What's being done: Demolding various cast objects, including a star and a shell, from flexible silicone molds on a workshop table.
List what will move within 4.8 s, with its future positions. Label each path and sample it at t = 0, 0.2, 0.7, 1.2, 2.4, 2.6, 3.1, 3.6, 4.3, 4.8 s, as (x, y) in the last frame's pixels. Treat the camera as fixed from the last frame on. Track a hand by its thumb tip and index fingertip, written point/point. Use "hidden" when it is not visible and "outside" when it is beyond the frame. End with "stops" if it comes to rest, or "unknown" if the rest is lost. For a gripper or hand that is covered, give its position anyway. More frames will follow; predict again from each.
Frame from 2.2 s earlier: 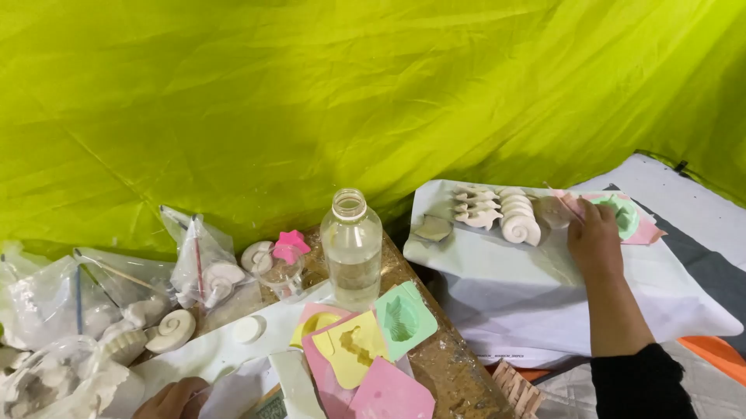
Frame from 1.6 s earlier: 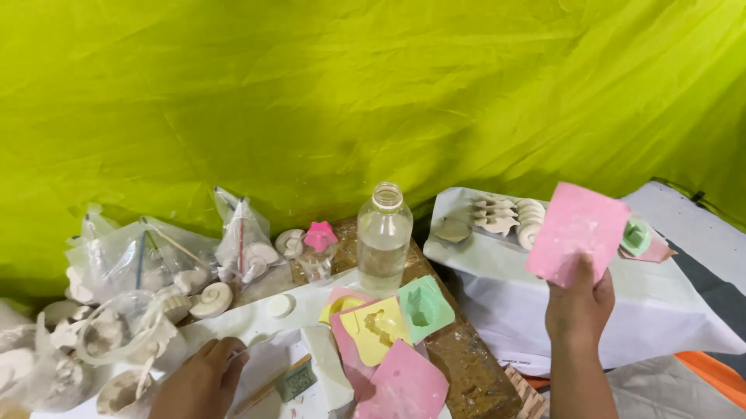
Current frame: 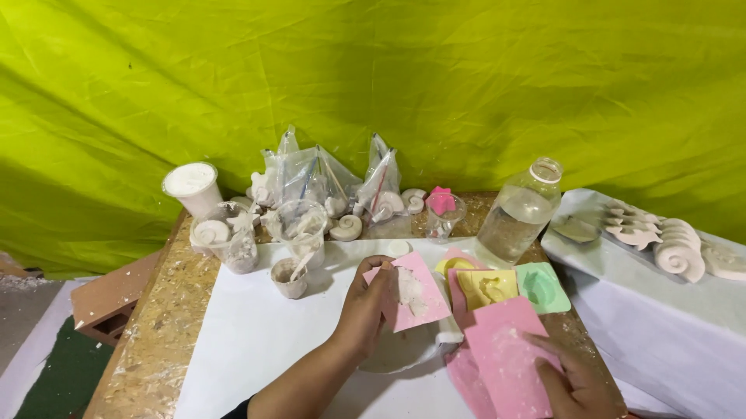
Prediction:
large pink silicone mold, plaster-smudged: (513, 355) (501, 361) (546, 356) (505, 369) (470, 357) stops
pink silicone fish mold: (408, 290) (404, 286) (414, 283) (415, 284) (383, 276) (385, 277) (383, 276) (387, 277) (391, 275) (392, 280)
white plaster fish cast: (410, 289) (406, 285) (413, 282) (413, 283) (387, 276) (389, 277) (389, 275) (391, 276) (392, 276) (394, 282)
left hand: (387, 264)/(393, 268) (381, 261)/(377, 272) (386, 265)/(386, 277) (385, 262)/(391, 267) (361, 250)/(362, 263) (362, 251)/(363, 263) (359, 249)/(359, 263) (363, 249)/(361, 264) stops
right hand: (540, 363)/(526, 334) (531, 370)/(512, 349) (574, 376)/(564, 363) (517, 399)/(513, 386) (404, 280)/(414, 291) (409, 280)/(414, 290) (415, 281)/(416, 290) (415, 280)/(422, 289) (415, 285)/(420, 278) (420, 275)/(420, 284)

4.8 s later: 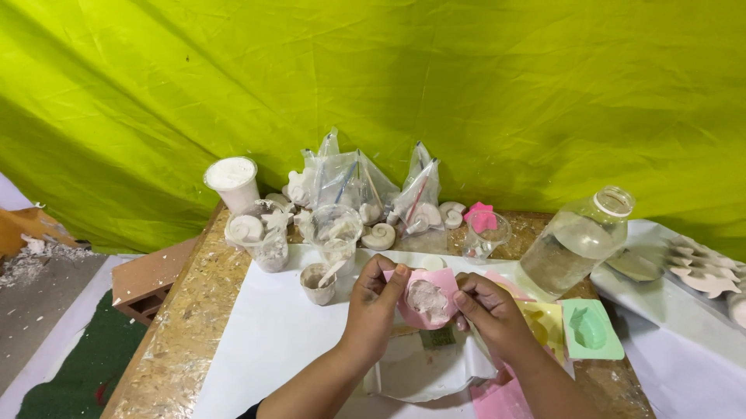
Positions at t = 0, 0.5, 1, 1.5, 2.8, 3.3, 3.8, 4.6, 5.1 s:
pink silicone fish mold: (427, 298) (427, 297) (428, 297) (428, 298) (430, 296) (430, 294) (432, 292) (428, 278) (433, 275)
white plaster fish cast: (428, 300) (428, 301) (430, 300) (429, 300) (430, 297) (429, 298) (433, 299) (405, 280) (409, 280)
left hand: (403, 266)/(395, 284) (404, 266)/(397, 285) (409, 267)/(401, 285) (407, 266)/(400, 285) (403, 266)/(403, 282) (400, 265)/(400, 282) (402, 265)/(403, 283) (417, 274)/(408, 259) (413, 273)/(410, 275)
right hand: (456, 296)/(455, 305) (455, 293)/(453, 304) (455, 292)/(454, 303) (455, 293)/(454, 306) (456, 287)/(456, 295) (453, 284)/(450, 292) (456, 280)/(454, 291) (432, 304)/(440, 288) (447, 296)/(449, 288)

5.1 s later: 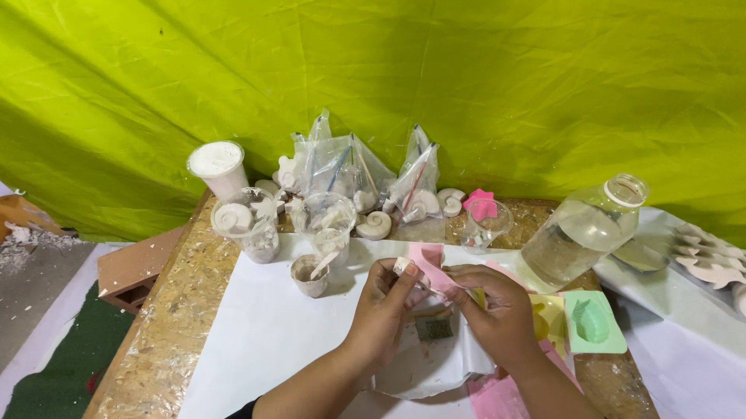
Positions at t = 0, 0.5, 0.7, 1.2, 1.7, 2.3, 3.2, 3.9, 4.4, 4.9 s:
pink silicone fish mold: (432, 269) (452, 260) (455, 263) (472, 263) (480, 257) (493, 252) (463, 288) (464, 285) (471, 288) (491, 275)
white plaster fish cast: (407, 275) (420, 278) (417, 278) (412, 291) (413, 284) (431, 281) (436, 305) (427, 292) (412, 278) (432, 271)
left hand: (411, 267)/(408, 268) (404, 266)/(414, 248) (400, 264)/(412, 243) (396, 263)/(428, 257) (396, 270)/(419, 250) (440, 297)/(425, 253) (430, 306)/(420, 267) (422, 282)/(411, 264) (395, 258)/(404, 256) (432, 291)/(417, 256)
right hand: (447, 291)/(449, 282) (470, 282)/(474, 275) (474, 282)/(480, 274) (499, 278)/(495, 274) (517, 261)/(507, 253) (502, 262)/(512, 236) (457, 286)/(455, 269) (476, 278)/(463, 255) (462, 279)/(465, 265) (488, 266)/(486, 258)

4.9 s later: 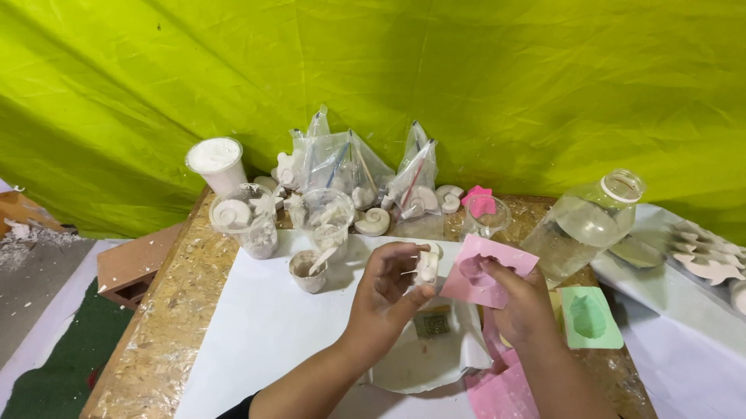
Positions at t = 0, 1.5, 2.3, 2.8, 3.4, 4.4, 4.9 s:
pink silicone fish mold: (487, 272) (481, 275) (408, 371) stops
white plaster fish cast: (427, 268) (409, 284) (391, 268) (401, 264) (368, 254) (404, 280) (407, 286)
flat wooden stick: (434, 310) (434, 310) hidden hidden (414, 282) (395, 303) (415, 281)
left hand: (427, 288)/(413, 253) (406, 265)/(405, 255) (364, 250)/(388, 234) (382, 250)/(392, 227) (342, 236)/(370, 216) (383, 255)/(412, 246) (392, 258)/(422, 252)
right hand: (483, 263)/(482, 255) (481, 266)/(470, 269) (415, 333)/(407, 320) (416, 326)/(406, 322) (429, 289)/(424, 293) (424, 309)/(411, 302) (432, 293)/(421, 286)

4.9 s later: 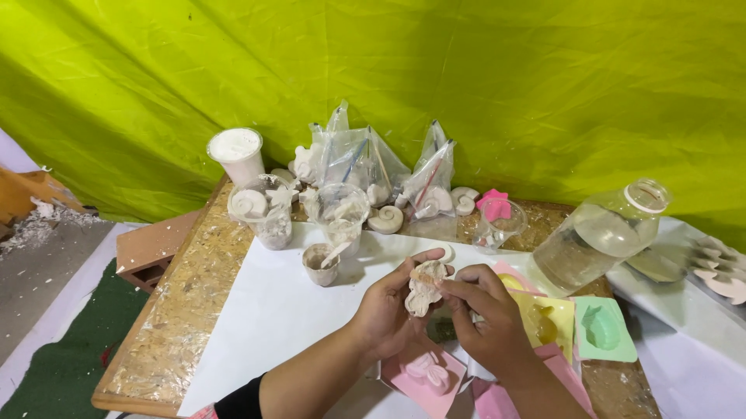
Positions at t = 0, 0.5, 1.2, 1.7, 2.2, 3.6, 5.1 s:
white plaster fish cast: (424, 286) (425, 289) (426, 288) (417, 277) (414, 274) (405, 261) (420, 253)
flat wooden stick: (435, 282) (445, 268) (439, 277) (431, 279) (429, 280) (419, 283) (455, 258)
left hand: (411, 257)/(441, 253) (412, 256)/(447, 254) (413, 255)/(450, 254) (401, 250)/(431, 243) (396, 248)/(425, 240) (384, 245)/(401, 226) (418, 262)/(413, 222)
right hand: (450, 294)/(439, 287) (466, 287)/(451, 274) (466, 294)/(449, 281) (464, 298)/(443, 287) (453, 295)/(438, 287) (449, 295)/(433, 288) (471, 272)/(464, 263)

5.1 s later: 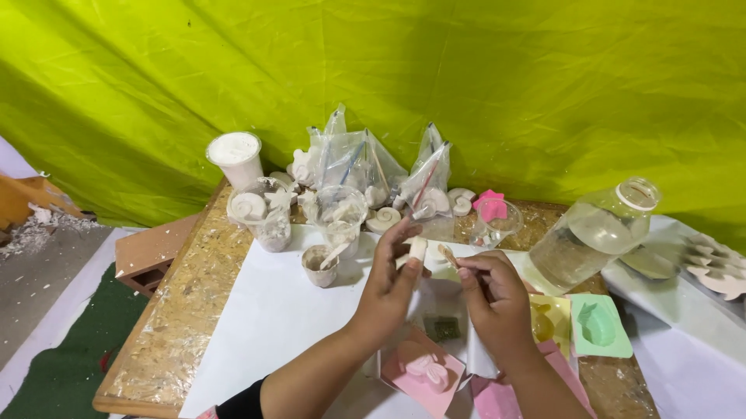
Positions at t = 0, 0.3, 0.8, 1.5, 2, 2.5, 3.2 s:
white plaster fish cast: (415, 253) (431, 272) (426, 266) (198, 169) (206, 195) hidden hidden
flat wooden stick: (450, 257) (457, 270) (440, 293) (417, 325) stops
left hand: (414, 261)/(408, 223) (448, 297)/(415, 249) (443, 285)/(424, 251) (224, 179)/(193, 160) (225, 204)/(198, 168) (253, 215)/(238, 175) (201, 195)/(195, 195)
right hand: (465, 271)/(459, 263) (454, 276)/(452, 272) (428, 323)/(425, 322) (428, 316)/(417, 289) (432, 308)/(422, 276) (431, 310)/(421, 279) (431, 323)/(417, 301)

